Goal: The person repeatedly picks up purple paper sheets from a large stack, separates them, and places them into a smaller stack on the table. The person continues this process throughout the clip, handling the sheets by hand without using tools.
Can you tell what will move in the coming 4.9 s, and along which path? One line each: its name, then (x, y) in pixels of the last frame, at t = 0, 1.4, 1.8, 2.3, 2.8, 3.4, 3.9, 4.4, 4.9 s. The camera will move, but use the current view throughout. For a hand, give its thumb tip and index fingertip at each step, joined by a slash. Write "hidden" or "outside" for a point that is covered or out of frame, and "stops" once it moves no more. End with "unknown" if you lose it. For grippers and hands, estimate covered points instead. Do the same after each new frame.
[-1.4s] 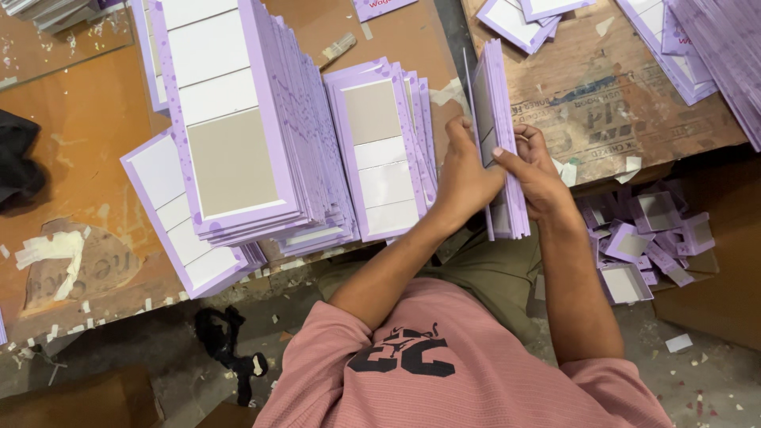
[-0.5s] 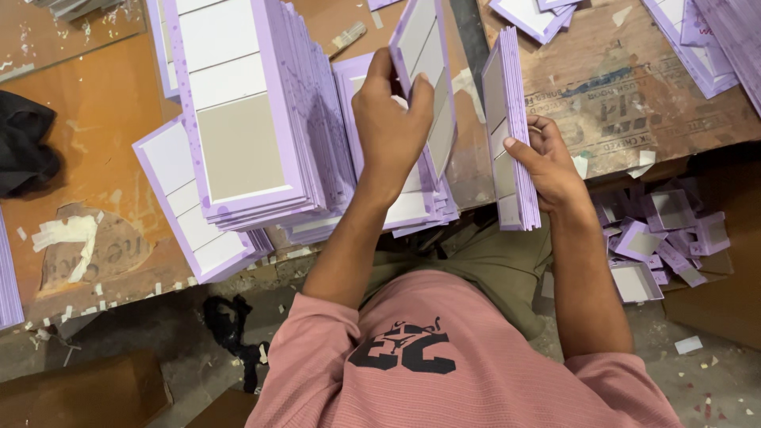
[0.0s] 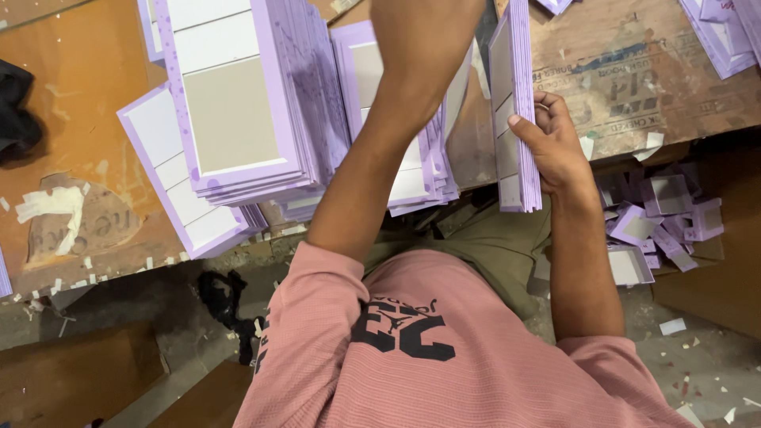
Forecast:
bundle of purple sheets: (518, 105) (515, 100) (516, 98) (517, 101) (530, 136) (516, 102) stops
purple sheet with grey and white panels: (457, 83) (377, 110) (377, 110) (377, 110) (377, 110) hidden hidden hidden hidden
purple sheet with grey and white panels: hidden hidden hidden (492, 110) (481, 94) (384, 128) stops
left hand: outside/(446, 0) (486, 192)/(478, 193) (520, 156)/(498, 148) (502, 141)/(490, 127) (511, 137)/(500, 86) (511, 140)/(476, 81) (523, 137)/(475, 90) (518, 129)/(487, 96) (520, 131)/(504, 110)

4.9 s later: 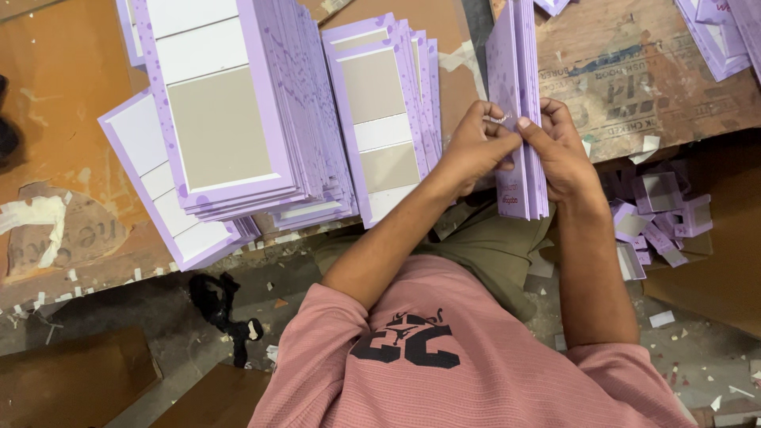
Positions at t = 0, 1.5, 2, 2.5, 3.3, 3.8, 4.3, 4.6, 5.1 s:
purple sheet with grey and white panels: hidden hidden hidden hidden (479, 120) (425, 119) (390, 127) stops
left hand: (519, 136)/(503, 114) (526, 133)/(504, 101) (526, 131)/(506, 100) (526, 130)/(506, 97) (491, 124)/(468, 103) (414, 139)/(389, 93) (466, 146)/(455, 112) (527, 142)/(499, 112) (522, 127)/(495, 102)
right hand: (525, 120)/(533, 103) (517, 124)/(534, 113) (526, 119)/(540, 100) (521, 108)/(536, 78) (527, 106)/(549, 81) (532, 98)/(538, 83) (539, 93)/(530, 87) (536, 90)/(528, 90) (529, 90)/(524, 85)

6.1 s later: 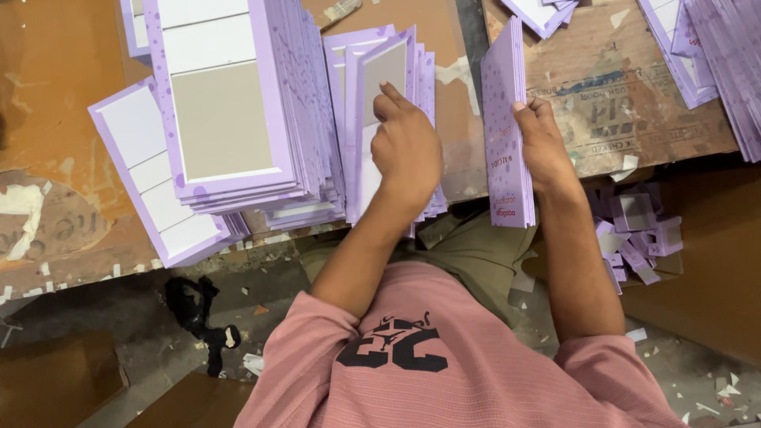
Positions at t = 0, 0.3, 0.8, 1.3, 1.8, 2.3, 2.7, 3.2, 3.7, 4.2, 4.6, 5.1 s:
purple sheet with white panels: hidden hidden hidden hidden hidden hidden hidden hidden (475, 124) (491, 138) (403, 127) (383, 135)
left hand: (420, 122)/(382, 80) (505, 130)/(474, 72) (516, 128)/(485, 89) (522, 115)/(485, 94) (518, 121)/(484, 88) (514, 118)/(491, 83) (519, 69)/(487, 31) (505, 32)/outside (503, 137)/(459, 96) (510, 219)/(503, 187) (417, 191)/(388, 157) (511, 175)/(493, 150)
right hand: (518, 108)/(514, 107) (522, 106)/(517, 104) (520, 107)/(516, 105) (518, 107)/(516, 110) (517, 109)/(516, 113) (519, 111)/(531, 103) (513, 125)/(531, 102) (515, 142)/(533, 115) (509, 134)/(523, 122) (508, 130)/(525, 119) (511, 131)/(526, 120) (521, 118)/(519, 118)

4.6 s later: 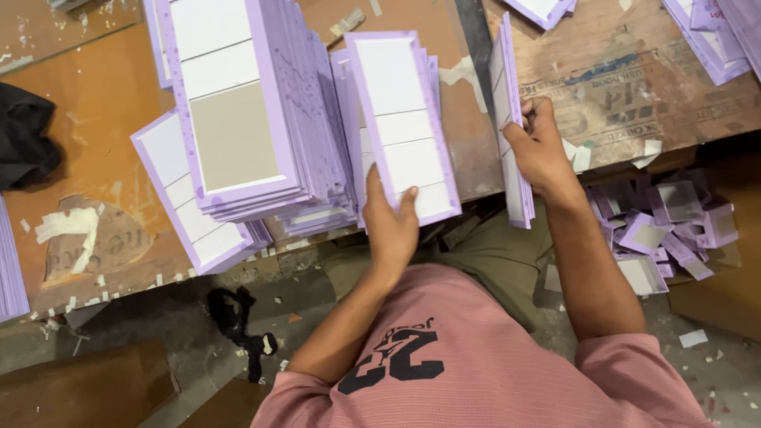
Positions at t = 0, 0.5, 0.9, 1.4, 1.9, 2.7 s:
bundle of purple sheets: (511, 121) (509, 121) (507, 121) (505, 123) (513, 122) (520, 105)
purple sheet with white panels: (403, 128) (386, 138) stops
purple sheet with white panels: hidden hidden hidden hidden (499, 125) (482, 109)
left hand: (411, 185)/(382, 155) (504, 165)/(485, 143) (511, 147)/(493, 129) (509, 139)/(502, 130) (510, 132)/(484, 101) (523, 175)/(497, 111)
right hand: (507, 124)/(521, 112) (516, 110)/(515, 111) (511, 112)/(512, 111) (510, 112)/(514, 111) (511, 117)/(520, 114) (520, 108)/(526, 108)

